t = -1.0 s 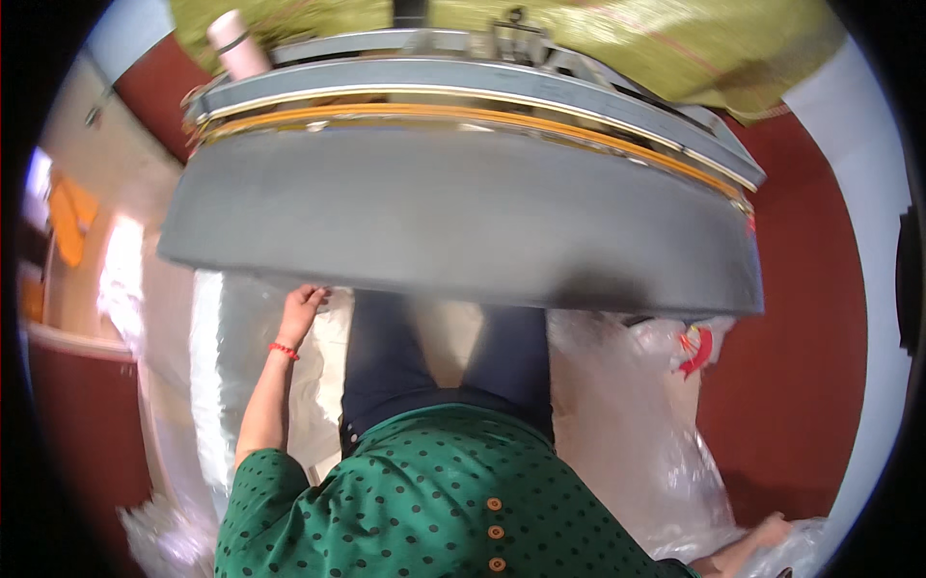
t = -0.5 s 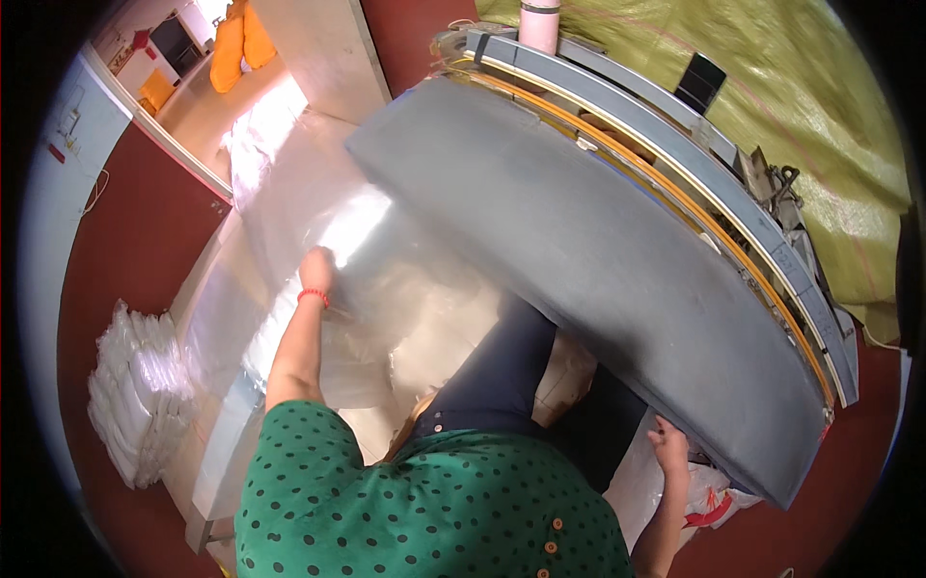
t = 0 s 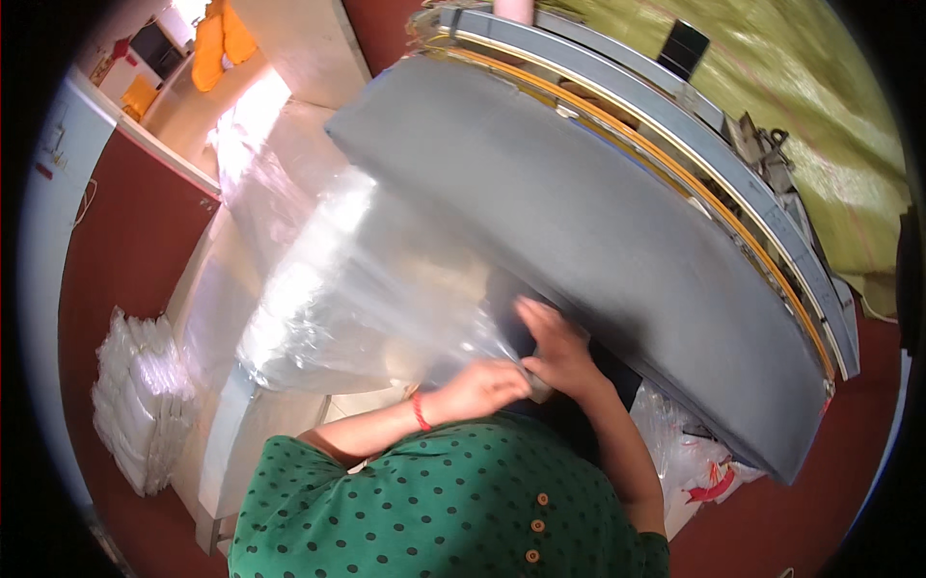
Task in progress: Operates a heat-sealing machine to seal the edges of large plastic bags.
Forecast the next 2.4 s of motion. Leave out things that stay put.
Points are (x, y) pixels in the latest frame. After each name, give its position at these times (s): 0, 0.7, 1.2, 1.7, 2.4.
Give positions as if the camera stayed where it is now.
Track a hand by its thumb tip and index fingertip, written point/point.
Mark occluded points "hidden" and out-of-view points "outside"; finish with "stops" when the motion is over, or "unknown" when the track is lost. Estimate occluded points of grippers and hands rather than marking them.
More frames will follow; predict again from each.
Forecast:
large clear plastic bag: (376, 282) (431, 290) (539, 355) (641, 246) (757, 310)
left hand: (516, 387)/(519, 385) (658, 336)/(650, 326) (434, 277)/(454, 270) (446, 83)/(442, 64) (460, 110)/(454, 89)
right hand: (530, 356)/(529, 313) (688, 398)/(673, 401) (809, 517)/(815, 512) (778, 432)/(780, 433) (790, 385)/(798, 374)

